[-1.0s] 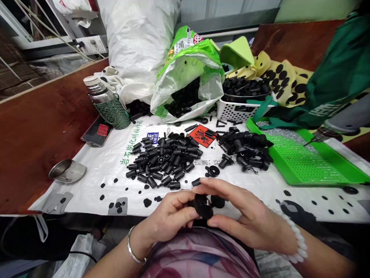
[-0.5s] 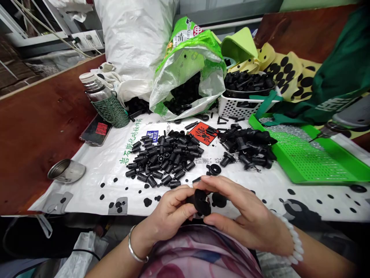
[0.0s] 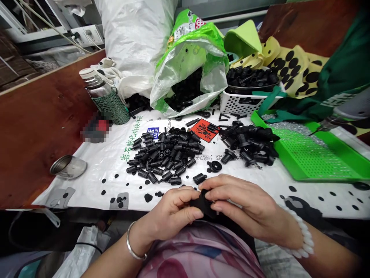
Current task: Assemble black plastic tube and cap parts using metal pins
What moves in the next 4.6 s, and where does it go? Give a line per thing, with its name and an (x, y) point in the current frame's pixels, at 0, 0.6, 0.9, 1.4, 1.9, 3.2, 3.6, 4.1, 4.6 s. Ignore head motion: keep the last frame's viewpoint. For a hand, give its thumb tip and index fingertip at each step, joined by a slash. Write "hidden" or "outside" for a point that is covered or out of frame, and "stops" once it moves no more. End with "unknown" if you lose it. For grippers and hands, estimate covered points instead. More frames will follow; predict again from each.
black tube and cap assembly: (203, 203) (203, 189) (201, 189) (199, 185) (198, 184) (200, 184) (191, 172) (192, 172) (204, 182)
left hand: (205, 209)/(206, 212) (200, 196)/(205, 176) (195, 196)/(199, 174) (194, 193)/(198, 172) (193, 187)/(198, 177) (195, 192)/(199, 185) (194, 182)/(191, 172) (186, 182)/(184, 172) (191, 194)/(201, 188)
right hand: (217, 203)/(208, 203) (216, 188)/(209, 187) (213, 189)/(208, 188) (206, 182)/(203, 184) (210, 186)/(204, 184) (206, 184)/(199, 173) (197, 183)/(193, 161) (187, 181)/(182, 174) (200, 192)/(197, 193)

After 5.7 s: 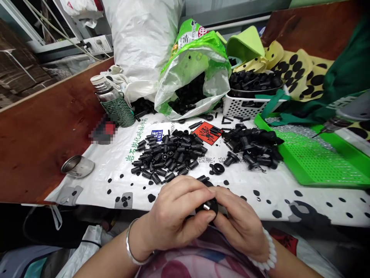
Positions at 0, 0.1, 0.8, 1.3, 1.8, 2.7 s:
black tube and cap assembly: (209, 207) (207, 204) (194, 181) (191, 177) (190, 174) (188, 173)
left hand: (212, 216)/(223, 195) (208, 210)/(218, 190) (189, 171)/(195, 170) (184, 173)/(190, 166) (186, 178)/(189, 164) (183, 178)/(187, 164)
right hand: (215, 210)/(205, 194) (213, 207)/(205, 193) (198, 189)/(193, 178) (195, 184)/(191, 173) (192, 180)/(190, 172) (190, 177)/(192, 185)

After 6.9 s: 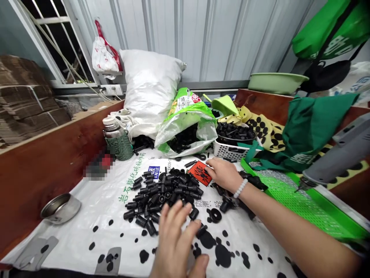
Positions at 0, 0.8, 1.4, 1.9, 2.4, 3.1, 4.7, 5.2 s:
round black plastic cap: hidden hidden hidden hidden (179, 223) (168, 241) hidden hidden
left hand: (206, 255)/(202, 228) (221, 272)/(214, 235) (204, 254)/(206, 233) (204, 256)/(204, 236) (168, 231)/(172, 214) (167, 231)/(168, 231) unknown
right hand: (207, 167)/(208, 167) (191, 171)/(192, 166) (168, 171)/(169, 168) (157, 175)/(159, 170) (176, 232)/(171, 212) (227, 201)/(224, 191) (221, 171)/(219, 172) (214, 182)/(216, 180)

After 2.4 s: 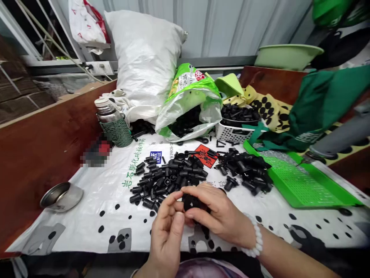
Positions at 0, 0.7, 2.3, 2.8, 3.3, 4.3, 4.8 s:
round black plastic cap: (190, 203) (177, 219) hidden hidden hidden (192, 202) (198, 205)
left hand: (179, 211)/(181, 195) (177, 211)/(177, 211) unknown
right hand: (188, 212)/(181, 194) (235, 179)/(231, 171) (226, 152)/(223, 154) (218, 163)/(219, 161) (214, 163)/(214, 158) (211, 188)/(206, 182) (208, 199)/(204, 194)

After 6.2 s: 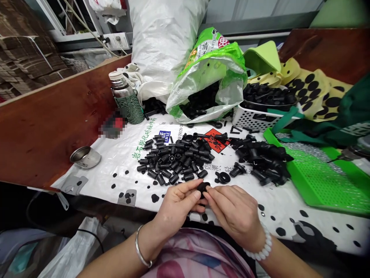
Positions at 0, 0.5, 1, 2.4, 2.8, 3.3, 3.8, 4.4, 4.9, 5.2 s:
round black plastic cap: (202, 189) (201, 185) (200, 185) (263, 193) (262, 194) (249, 198) (238, 212) (234, 213) (229, 212) (230, 211)
black plastic tube: hidden hidden hidden hidden (194, 178) (216, 195) (218, 202) (220, 206) (217, 209) (219, 210)
metal pin: hidden hidden hidden (253, 188) (251, 190) (237, 193) (246, 213) (242, 214) (236, 214) (235, 210)
left hand: (206, 191)/(205, 180) (205, 188)/(202, 175) (205, 188)/(201, 180) (233, 186)/(225, 174) (202, 178)/(203, 172) (213, 197)/(217, 189) (220, 202)/(219, 195) (223, 207)/(226, 201) (220, 214)/(227, 211) (222, 217)/(227, 209)
right hand: (209, 195)/(205, 193) (208, 186)/(205, 190) (206, 187)/(204, 192) (270, 197)/(272, 195) (269, 198)/(271, 196) (257, 202)/(258, 198) (248, 214)/(245, 212) (244, 215)/(241, 211) (239, 217)/(233, 211) (239, 212)/(234, 210)

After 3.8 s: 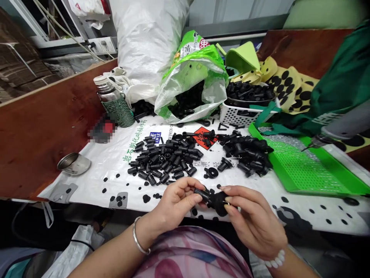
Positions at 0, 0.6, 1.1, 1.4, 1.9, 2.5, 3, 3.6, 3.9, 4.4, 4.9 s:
round black plastic cap: (220, 203) (217, 204) (212, 204) (214, 203) (210, 199) (200, 197) (202, 196) (201, 193) (200, 190) (197, 192) (196, 195)
black plastic tube: (203, 195) (204, 199) (202, 202) (204, 203) (200, 199) (192, 197) (193, 196) (193, 195) (192, 192) (190, 191) (187, 195)
metal pin: (227, 203) (224, 204) (218, 204) (218, 202) (215, 199) hidden hidden hidden hidden hidden hidden
left hand: (204, 195)/(204, 189) (206, 199)/(210, 194) (204, 206)/(212, 203) (206, 209)/(212, 201) (202, 204)/(207, 198) (196, 202)/(200, 193) (197, 200)/(202, 193) (197, 201)/(200, 195) (192, 194)/(195, 189) (188, 189)/(194, 176) (200, 206)/(200, 186)
right hand: (229, 204)/(226, 202) (226, 205)/(222, 201) (221, 207)/(215, 202) (222, 203)/(217, 201) (217, 200)/(212, 196) (203, 209)/(199, 188) (212, 209)/(203, 193) (210, 195)/(202, 191) (207, 191)/(202, 188) (205, 192)/(199, 190) (205, 198)/(198, 197)

